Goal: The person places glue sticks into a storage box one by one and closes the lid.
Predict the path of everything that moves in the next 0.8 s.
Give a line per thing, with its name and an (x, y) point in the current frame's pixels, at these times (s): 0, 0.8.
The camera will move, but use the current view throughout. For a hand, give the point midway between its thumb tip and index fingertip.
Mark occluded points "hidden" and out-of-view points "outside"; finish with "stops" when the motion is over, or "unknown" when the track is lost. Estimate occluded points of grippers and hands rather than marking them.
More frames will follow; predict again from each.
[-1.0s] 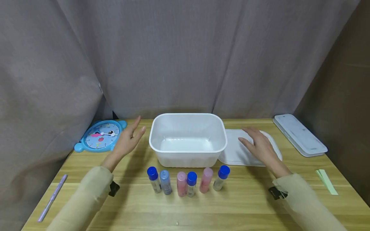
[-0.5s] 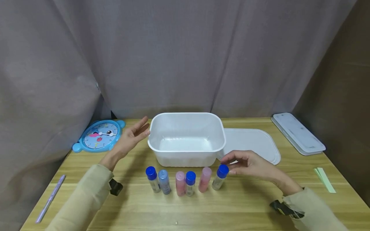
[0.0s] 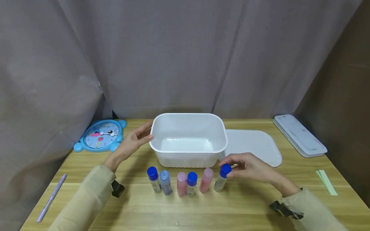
clear glue stick with dark blue cap: (223, 178) (184, 117)
right hand: (230, 169) (191, 104)

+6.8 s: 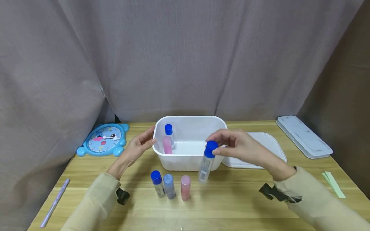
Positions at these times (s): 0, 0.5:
clear glue stick with dark blue cap: (208, 161) (190, 130)
right hand: (216, 147) (198, 121)

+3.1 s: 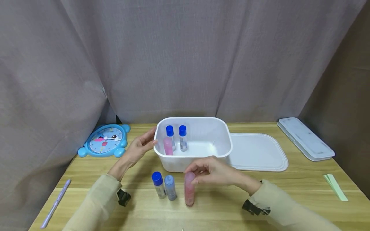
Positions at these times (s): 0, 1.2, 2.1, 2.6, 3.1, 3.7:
pink glue stick: (190, 189) (183, 146) stops
light blue glue stick: (171, 187) (171, 187) (171, 187) (171, 187) (175, 187) (202, 126)
right hand: (195, 177) (189, 142) (189, 140) (175, 179) (179, 175) (216, 111)

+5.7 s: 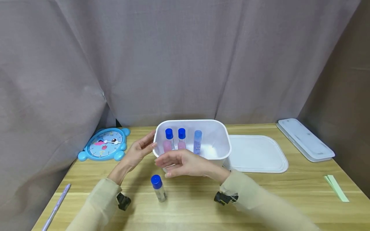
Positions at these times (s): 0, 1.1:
clear glue stick with dark blue cap: (158, 188) (184, 148)
right hand: (168, 167) (192, 132)

